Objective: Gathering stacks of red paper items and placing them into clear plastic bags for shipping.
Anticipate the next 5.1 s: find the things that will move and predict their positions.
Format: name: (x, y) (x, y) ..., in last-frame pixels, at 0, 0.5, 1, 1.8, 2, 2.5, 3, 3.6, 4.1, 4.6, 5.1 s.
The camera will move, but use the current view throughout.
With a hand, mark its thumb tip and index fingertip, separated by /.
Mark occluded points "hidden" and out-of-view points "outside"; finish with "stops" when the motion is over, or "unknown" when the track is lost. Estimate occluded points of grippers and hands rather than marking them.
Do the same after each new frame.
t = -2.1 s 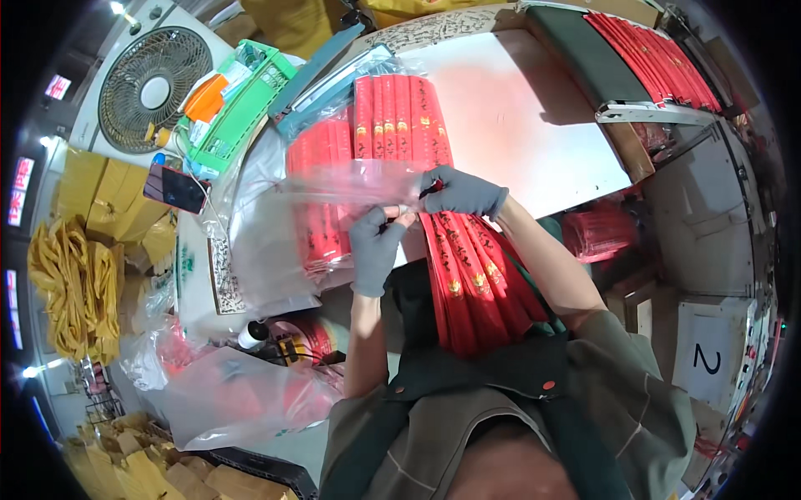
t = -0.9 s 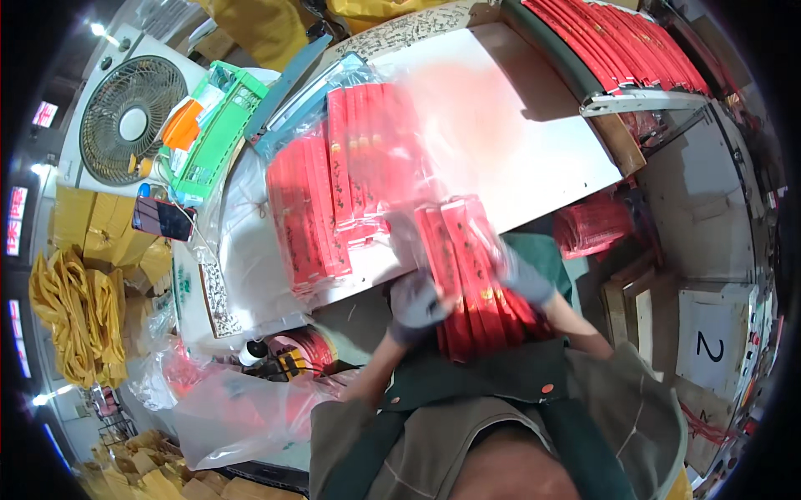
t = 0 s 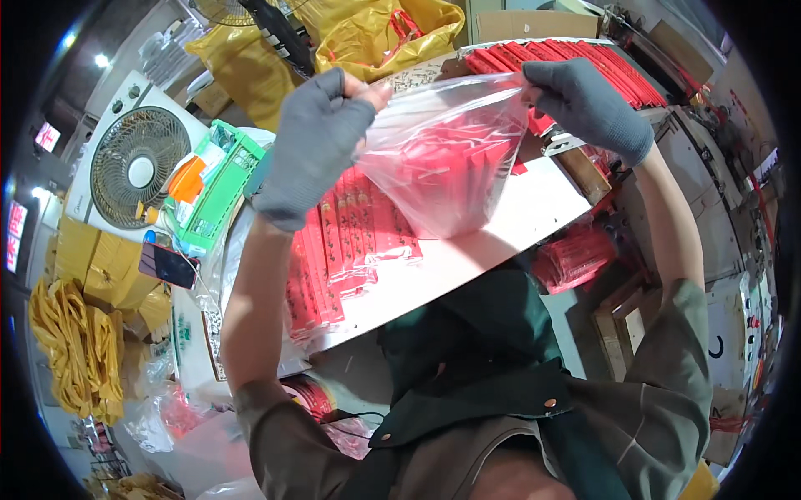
bundle of red paper sleeves: (451, 169) (412, 194) (352, 202) (337, 192) (342, 217) (374, 251) (220, 398) (277, 469) (253, 467) hidden hidden
small clear plastic bag: (441, 152) (405, 184) (346, 194) (335, 188) (339, 209) (369, 244) (211, 390) (277, 469) (253, 467) hidden hidden
bundle of red paper sleeves: (563, 65) (563, 65) (563, 65) (563, 65) (563, 65) (563, 65) (563, 65) (563, 65) (563, 65) (480, 118) (470, 123)
bagged pack of red sleeves: (376, 215) hidden hidden hidden hidden (399, 247) (242, 357) (291, 469) hidden hidden hidden
large translucent plastic bag: (219, 450) (219, 450) (219, 450) (219, 450) (219, 450) (219, 450) (255, 464) (264, 469) (241, 462) stops
blue heat sealer: (287, 161) (287, 161) (271, 166) (286, 171) (294, 161) stops
left hand: (378, 84)/(364, 106) (374, 177)/(352, 151) (338, 188)/(342, 183) (316, 179)/(327, 174) (327, 182)/(327, 182) (352, 211)/(334, 195) (185, 419)/(180, 418) outside/(190, 495) (166, 442)/(144, 422) (351, 204)/(356, 182) (424, 135)/(396, 122)
right hand: (527, 91)/(530, 86) (434, 171)/(417, 137) (285, 111)/(288, 78) (312, 121)/(313, 109) (353, 148)/(350, 112) (414, 211)/(399, 206) (213, 334)/(211, 332) (291, 481)/(286, 473) (240, 413)/(233, 409) (517, 91)/(542, 78) (450, 123)/(475, 93)

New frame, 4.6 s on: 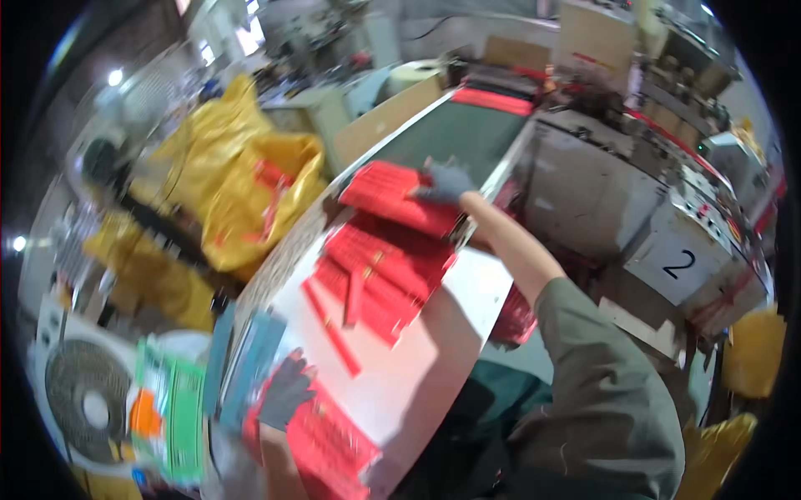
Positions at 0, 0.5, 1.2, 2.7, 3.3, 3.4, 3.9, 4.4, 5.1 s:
bundle of red paper sleeves: (386, 250) (362, 294) (430, 408) (449, 438) (449, 443) (450, 442) (453, 440) (452, 453) (443, 441)
small clear plastic bag: hidden hidden hidden outside outside outside outside outside (381, 429)
left hand: (309, 383)/(301, 358) (339, 282)/(307, 279) (448, 424)/(425, 407) outside outside outside outside (349, 474)/(342, 470) (468, 476)/(455, 488)
right hand: (403, 198)/(418, 169) (357, 262)/(366, 220) (465, 414)/(432, 374) (376, 440)/(377, 440) (370, 443)/(373, 444) (369, 444)/(371, 444) (372, 442)/(372, 442) (369, 455)/(360, 458) (471, 450)/(439, 425)

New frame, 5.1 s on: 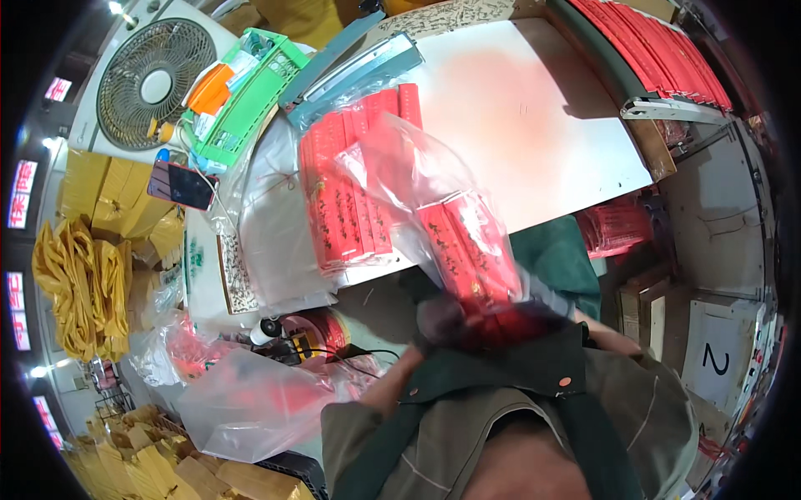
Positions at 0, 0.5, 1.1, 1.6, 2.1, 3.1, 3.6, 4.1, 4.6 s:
bundle of red paper sleeves: (476, 269) (466, 121) (420, 149) (387, 131) (388, 124) (375, 170) (415, 67) (192, 390) (293, 418)
small clear plastic bag: (438, 212) (464, 105) (405, 134) (386, 127) (391, 122) (373, 161) (409, 67) (189, 386) (300, 414)
bagged pack of red sleeves: (398, 137) (398, 137) (398, 137) (398, 137) (398, 137) (393, 174) (437, 63) (204, 397) (295, 421)
large translucent plastic bag: (263, 403) (263, 403) (263, 403) (263, 403) (263, 403) (263, 403) (261, 405) (268, 423) (263, 448)
blue heat sealer: (348, 69) (348, 69) (348, 69) (337, 73) (340, 83) (345, 71) stops
left hand: (473, 316)/(454, 318) (357, 47)/(358, 63) (452, 152)/(425, 114) (350, 99)/(351, 100) (354, 95)/(359, 95) (342, 135)/(321, 129) (202, 415)/(196, 407) (201, 421)/(198, 409) (223, 481)/(206, 468)
right hand: (502, 292)/(492, 247) (615, 76)/(620, 64) (359, 76)/(334, 41) outside (373, 13)/(383, 15) (394, 112)/(376, 128) (436, 9)/(413, 19) (196, 393)/(182, 367) (296, 412)/(294, 402)

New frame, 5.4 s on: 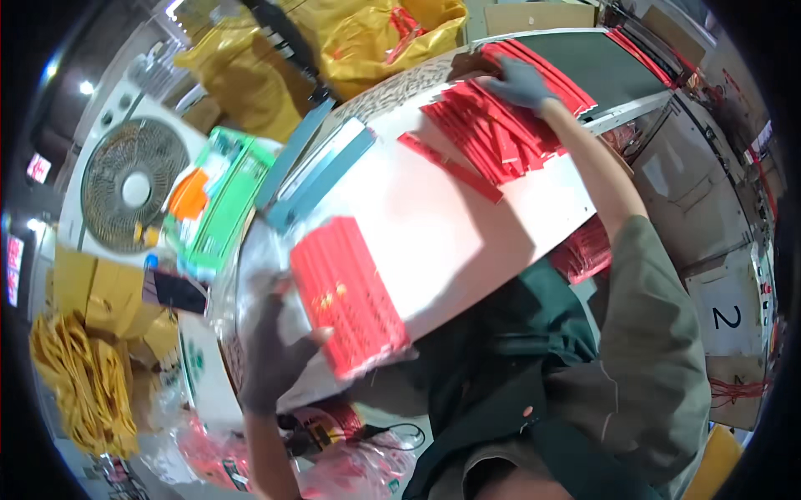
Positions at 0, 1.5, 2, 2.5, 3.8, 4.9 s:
bundle of red paper sleeves: (507, 119) (481, 220) (494, 320) (467, 333) (471, 335) (359, 229)
small clear plastic bag: hidden hidden hidden (279, 337) (320, 327) (371, 219)
left hand: (318, 332)/(289, 281) (500, 274)/(456, 202) (502, 288)/(473, 245) (255, 328)/(247, 315) (337, 305)/(338, 304) (230, 205)/(243, 204)
right hand: (480, 84)/(487, 63) (511, 265)/(487, 141) (483, 261)/(452, 257) (413, 289)/(409, 294) (417, 288)/(412, 288) (501, 143)/(479, 114)

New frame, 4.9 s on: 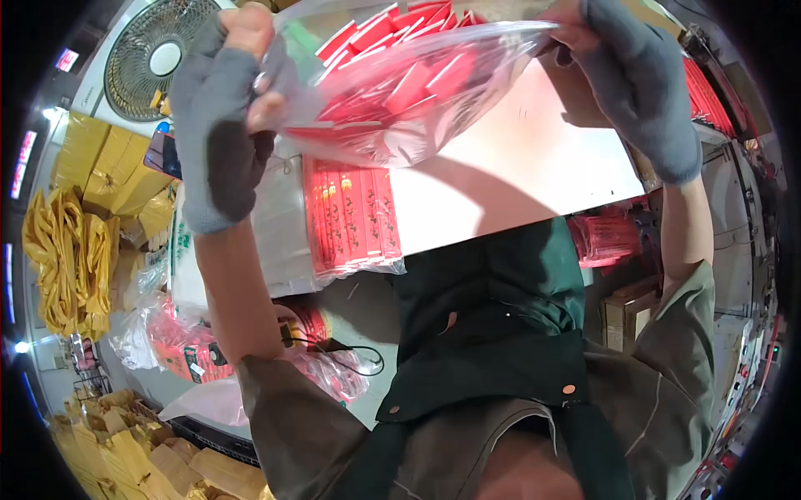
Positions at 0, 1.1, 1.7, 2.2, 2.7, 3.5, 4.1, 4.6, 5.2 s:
bundle of red paper sleeves: (394, 69) (387, 109) (388, 121) (363, 213) (399, 271) (243, 287) (232, 410) (259, 400) hidden
small clear plastic bag: (407, 81) (385, 106) (388, 119) (360, 205) (393, 259) (238, 283) (232, 410) (259, 400) hidden
bagged pack of red sleeves: (353, 206) (353, 206) (353, 206) (359, 223) (403, 278) (239, 319) (234, 417) (261, 404) hidden
large translucent plastic bag: (225, 400) (225, 400) (225, 400) (225, 400) (225, 400) (260, 404) (242, 417) (241, 425) (249, 398)
left hand: (262, 32)/(275, 40) (351, 83)/(353, 82) (334, 86)/(332, 89) (331, 189)/(301, 188) (295, 265)/(290, 262) (199, 419)/(180, 413) (188, 435)/(177, 420) (188, 445)/(175, 433) (148, 442)/(130, 436)
right hand: (562, 64)/(547, 29) (369, 13)/(374, 6) (376, 19)/(385, 13) (376, 189)/(374, 154) (433, 239)/(404, 252) (211, 232)/(209, 236) (255, 414)/(219, 392) (280, 412)/(280, 402) (244, 352)/(220, 334)

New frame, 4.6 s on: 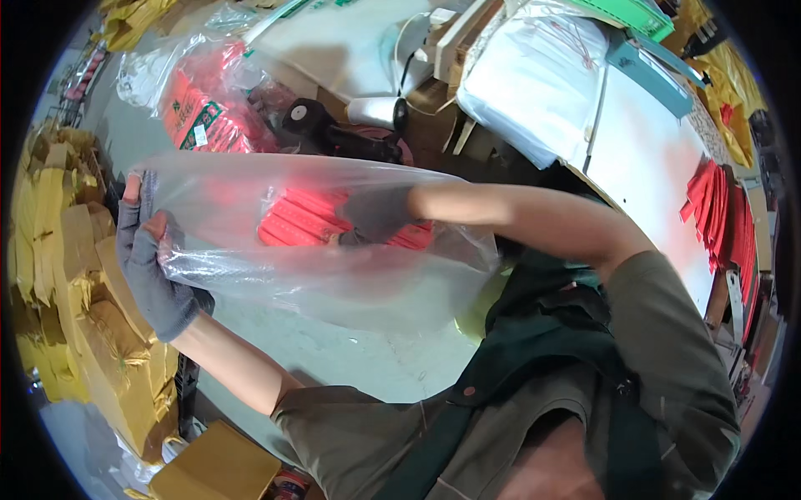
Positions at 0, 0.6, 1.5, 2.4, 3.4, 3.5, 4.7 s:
bundle of red paper sleeves: (722, 225) (722, 225) (705, 195) (709, 224) (662, 276) (664, 274) (658, 286)
large translucent plastic bag: (313, 237) (386, 201) stops
left hand: (153, 210)/(141, 174) (82, 151)/(62, 123) (684, 162)/(679, 135) (689, 270)/(693, 248) (667, 237)/(655, 203) (660, 241)/(656, 207) (600, 184)/(609, 163)
right hand: (345, 255)/(343, 242) (569, 149)/(554, 97) (714, 198)/(727, 200) (710, 269)/(712, 230) (671, 213)/(663, 201) (672, 213)/(663, 202) (671, 219)/(661, 215)

